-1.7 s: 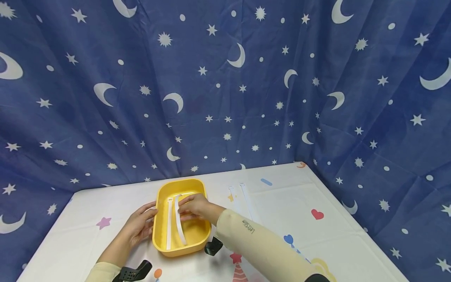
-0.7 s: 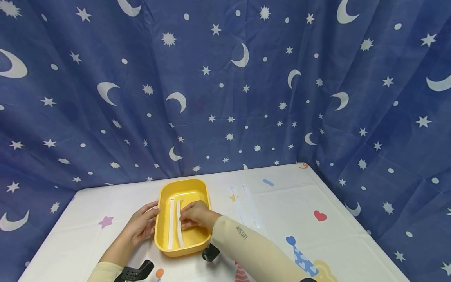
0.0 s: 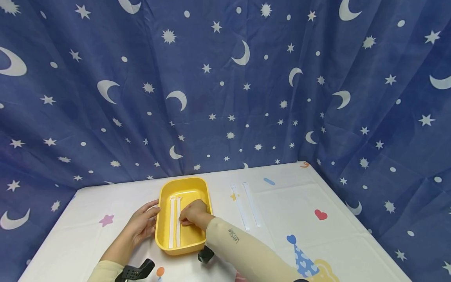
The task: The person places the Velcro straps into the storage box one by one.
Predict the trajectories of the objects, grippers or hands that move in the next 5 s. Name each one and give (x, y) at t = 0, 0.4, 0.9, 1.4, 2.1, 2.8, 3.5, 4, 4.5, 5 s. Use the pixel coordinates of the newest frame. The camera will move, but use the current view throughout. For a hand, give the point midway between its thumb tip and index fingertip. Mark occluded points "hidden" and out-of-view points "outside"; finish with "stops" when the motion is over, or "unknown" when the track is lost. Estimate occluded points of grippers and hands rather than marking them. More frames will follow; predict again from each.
right hand: (179, 218) (180, 219) (180, 219) (187, 195) (238, 161) (256, 178) (251, 194) (249, 198) stops

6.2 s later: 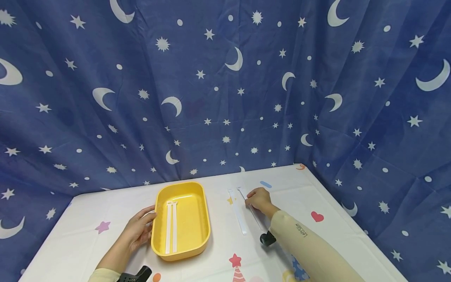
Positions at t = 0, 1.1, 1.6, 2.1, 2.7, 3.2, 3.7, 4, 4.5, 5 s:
white Velcro strap: (250, 208) (250, 208) (248, 209) (248, 209) (249, 209) (248, 208) (239, 205) (234, 204) (225, 205) (212, 208)
right hand: (246, 201) (246, 201) (244, 201) (244, 199) (248, 197) (244, 196) (235, 193) (231, 193) (221, 193) (209, 196)

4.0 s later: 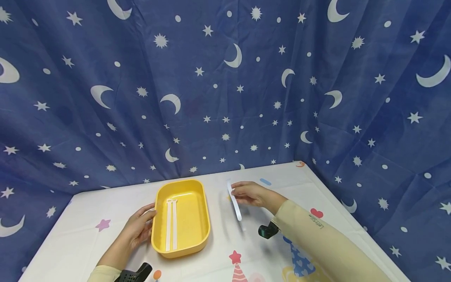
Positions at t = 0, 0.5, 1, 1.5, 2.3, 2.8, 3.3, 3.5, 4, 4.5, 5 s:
white Velcro strap: (234, 201) (225, 202) (212, 206) (206, 207) (191, 212) (187, 214) (182, 219) (181, 219) stops
right hand: (230, 191) (221, 191) (209, 194) (202, 196) (188, 202) (185, 205) (181, 209) (180, 209) (178, 212) (178, 214) (179, 216)

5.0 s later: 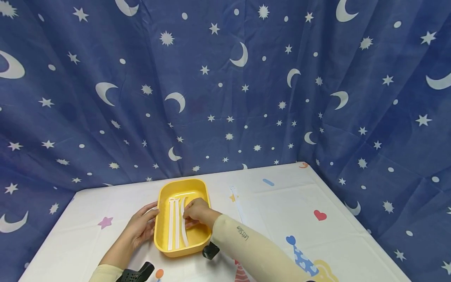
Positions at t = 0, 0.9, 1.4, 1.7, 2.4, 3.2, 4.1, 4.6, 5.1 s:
right hand: (182, 215) (184, 217) (185, 217) (182, 211) (229, 177) (238, 193) (236, 201) stops

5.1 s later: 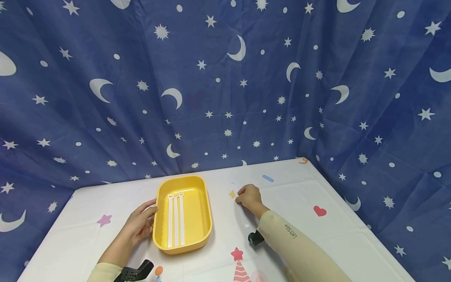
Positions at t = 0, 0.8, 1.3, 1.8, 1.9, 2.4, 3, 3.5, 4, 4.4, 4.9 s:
white Velcro strap: (240, 206) (241, 206) (241, 206) (239, 206) (240, 206) (238, 207) (235, 208) (233, 207) (230, 207) (227, 205) (221, 202)
right hand: (237, 199) (237, 199) (237, 198) (237, 199) (236, 199) (235, 198) (231, 196) (230, 195) (228, 193) (225, 191) (219, 189)

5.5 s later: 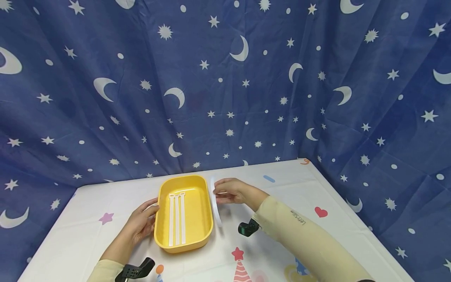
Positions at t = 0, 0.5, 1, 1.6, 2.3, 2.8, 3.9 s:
white Velcro strap: (214, 203) (206, 203) (199, 206) (190, 210) (184, 217) stops
right hand: (212, 189) (205, 191) (198, 195) (189, 200) (182, 208) (185, 210) (188, 211)

